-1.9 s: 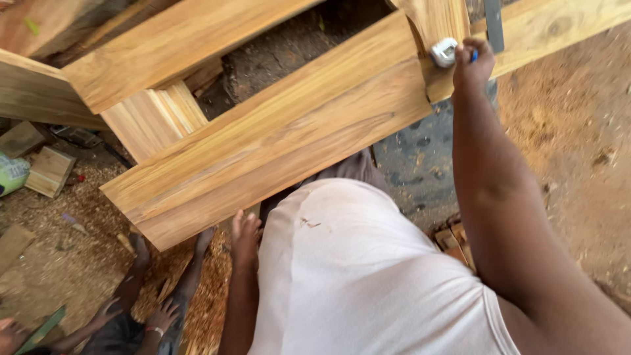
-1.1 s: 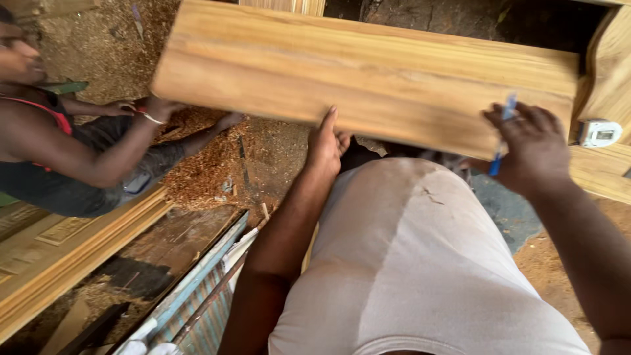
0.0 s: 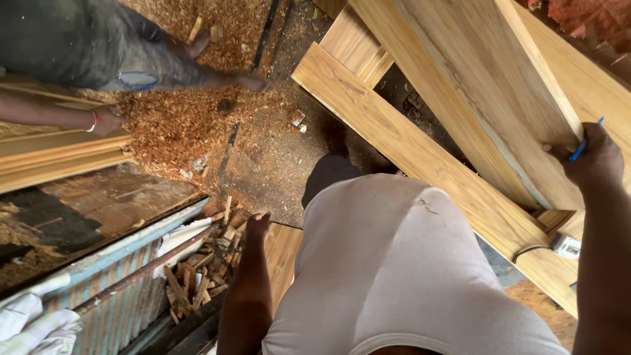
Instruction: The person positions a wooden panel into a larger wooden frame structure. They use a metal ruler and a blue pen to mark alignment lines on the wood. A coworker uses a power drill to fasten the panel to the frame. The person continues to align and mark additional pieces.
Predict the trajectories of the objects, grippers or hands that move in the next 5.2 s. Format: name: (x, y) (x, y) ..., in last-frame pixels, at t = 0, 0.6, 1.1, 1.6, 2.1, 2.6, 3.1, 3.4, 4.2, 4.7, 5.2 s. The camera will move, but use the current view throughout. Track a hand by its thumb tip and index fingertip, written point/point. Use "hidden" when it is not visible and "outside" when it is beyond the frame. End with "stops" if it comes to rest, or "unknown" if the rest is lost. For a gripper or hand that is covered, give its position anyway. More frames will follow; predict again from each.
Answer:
wide wooden panel: (473, 84) (484, 73) (503, 65) (516, 56) (526, 65) (531, 75) (538, 77) (552, 69) (539, 45) (538, 41) (535, 36)
blue pen: (586, 141) (595, 141) (599, 141) (609, 57) (617, 64) (621, 72) (623, 79) (622, 79) outside outside outside
left hand: (273, 207)/(263, 208) (300, 190)/(293, 186) (295, 189)/(289, 187) (303, 123)/(299, 119) (337, 60)/(335, 56) (335, 61)/(332, 56) (363, 25)/(354, 8) outside outside stops
right hand: (543, 151)/(580, 145) (552, 148)/(586, 139) (560, 134)/(595, 130) (561, 59)/(597, 54) (571, 76)/(610, 66) (577, 84)/(612, 75) (585, 84)/(620, 73) (586, 80)/(620, 72) (598, 81)/outside (593, 79)/(629, 71) (589, 77)/(625, 67)

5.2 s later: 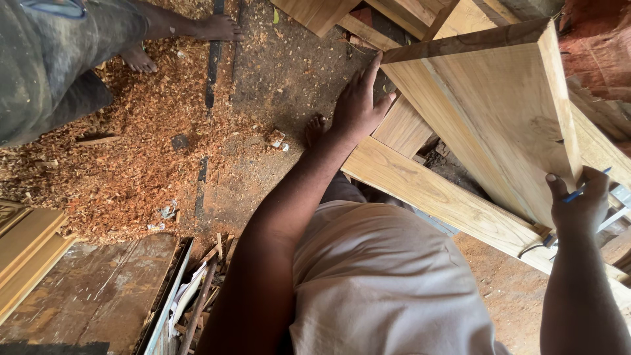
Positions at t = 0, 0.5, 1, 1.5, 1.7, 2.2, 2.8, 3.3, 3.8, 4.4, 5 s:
wide wooden panel: (498, 118) (510, 116) (502, 114) (461, 129) (451, 137) (455, 124) (473, 124) (468, 117) (467, 120) (429, 127) (432, 134)
blue pen: (586, 186) (588, 188) (582, 185) (544, 177) (541, 175) (541, 152) (524, 180) (535, 182) (531, 180) (512, 182) (507, 156)
left hand: (393, 95)/(376, 50) (462, 79)/(458, 32) (448, 69)/(443, 34) (386, 100)/(378, 66) (380, 108)/(369, 69) (407, 114)/(392, 68) (376, 135)/(352, 62) (385, 135)/(361, 68) (377, 145)/(352, 61) (367, 147)/(336, 84) (385, 164)/(369, 106)
right hand: (549, 183)/(580, 183) (551, 183)/(582, 181) (546, 180)/(580, 177) (506, 188)/(529, 169) (504, 182)/(527, 168) (503, 164)/(523, 151) (499, 179)/(507, 164) (505, 175)/(515, 165) (502, 175)/(511, 163) (477, 190)/(493, 164) (479, 176)/(483, 154)

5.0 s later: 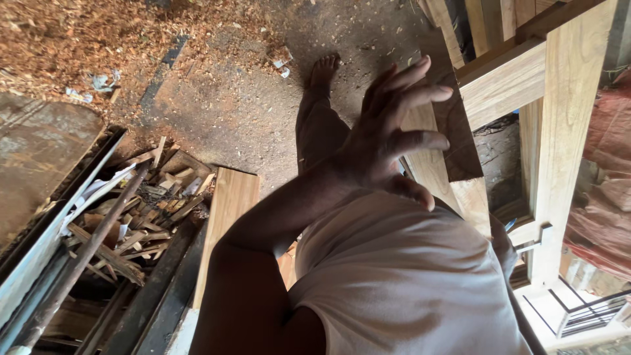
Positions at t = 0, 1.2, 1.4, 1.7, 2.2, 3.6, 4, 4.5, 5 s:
wide wooden panel: (465, 182) (465, 190) (476, 219) (488, 247) (490, 256) (563, 202) (574, 227) (511, 225) (528, 232)
blue pen: (509, 227) (480, 266) (491, 292) (490, 344) (480, 351) hidden (448, 354) (459, 344) (471, 350)
left hand: (434, 207)/(444, 139) (437, 193)/(434, 120) (445, 195)/(440, 126) (483, 141)/(440, 83) (460, 118)/(428, 73) outside outside outside (534, 70)/(516, 51)
right hand: (474, 232)/(488, 215) (454, 258)/(476, 243) (475, 284)/(500, 283) (504, 336)/(500, 332) (489, 344)/(485, 334) (347, 268)/(349, 264) outside/(460, 332) (473, 331)/(465, 321) (539, 275)/(530, 266)

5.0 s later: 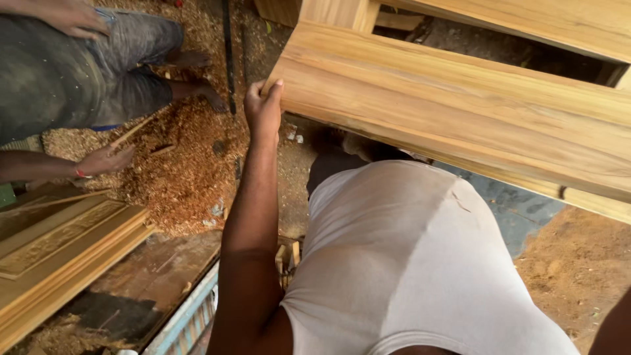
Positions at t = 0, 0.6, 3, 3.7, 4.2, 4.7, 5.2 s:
wide wooden panel: (454, 113) (443, 111) (423, 128) stops
blue pen: (626, 242) outside outside (578, 162) (388, 121) (294, 132) (352, 30)
metal try square: outside outside (626, 171) (319, 130) (297, 128) (282, 105) (286, 118)
left hand: (280, 83)/(274, 84) (255, 74)/(250, 68) (585, 119)/(574, 86) (334, 162)/(334, 168) (337, 146)/(342, 152) (331, 148)/(336, 154) (336, 156)/(341, 166)
right hand: (553, 115)/(545, 117) outside outside (561, 138)/(535, 140) (364, 122)/(363, 125) (291, 142)/(286, 139) (341, 45)/(346, 51)

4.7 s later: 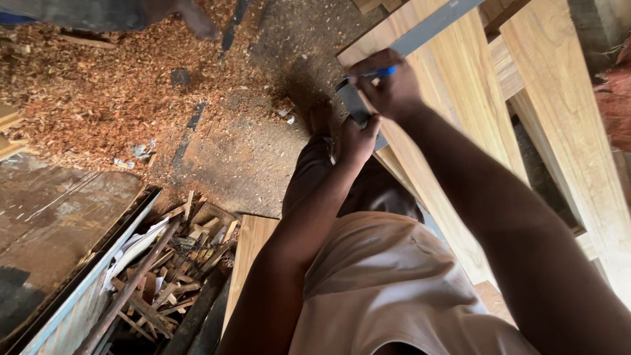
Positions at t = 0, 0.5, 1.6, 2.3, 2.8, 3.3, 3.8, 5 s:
wide wooden panel: (444, 128) (444, 128) (444, 128) (433, 131) (438, 134) (399, 91) (409, 86) (394, 66)
blue pen: (375, 73) (531, 31) outside (517, 252) (520, 255) (505, 218) (500, 216) (466, 269)
metal try square: (414, 39) (400, 65) (619, 344) (578, 305) stops
left hand: (380, 117)/(375, 125) (378, 129)/(370, 139) (341, 172)/(338, 171) (326, 192)/(319, 185) (335, 132)/(331, 132) (362, 114)/(322, 95) (388, 158)/(380, 154) (397, 170)/(402, 134)
right hand: (360, 79)/(359, 72) (505, 33)/(497, 43) (595, 343)/(586, 335) (514, 236)/(539, 241) (500, 243)/(538, 250) (481, 214)/(518, 205) (477, 213)/(508, 202) (465, 257)/(469, 252)

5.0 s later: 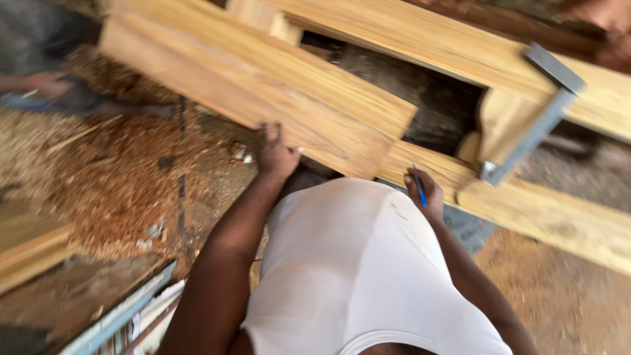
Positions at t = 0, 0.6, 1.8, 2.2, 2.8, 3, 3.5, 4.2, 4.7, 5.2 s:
wide wooden panel: (261, 84) (259, 64) (260, 77) (274, 79) (275, 80) (280, 73) (280, 69) (288, 69) (288, 70) (292, 73)
blue pen: (419, 187) (517, 177) (418, 139) (388, 145) (388, 138) (386, 138) stops
white tape measure: (489, 172) (503, 168) stops
left hand: (299, 149)/(277, 121) (311, 141)/(292, 109) (304, 148)/(288, 116) (298, 148)/(284, 120) (301, 159)/(290, 126) (298, 153)/(293, 117) (291, 143)/(294, 116) (285, 143)/(293, 114) (278, 120)/(261, 76) (267, 127)/(244, 67)
right hand: (408, 177)/(412, 171) (496, 173)/(526, 167) (404, 142)/(411, 125) (375, 157)/(382, 127) (368, 155)/(386, 120) (365, 159)/(386, 119) (365, 162)/(385, 117) stops

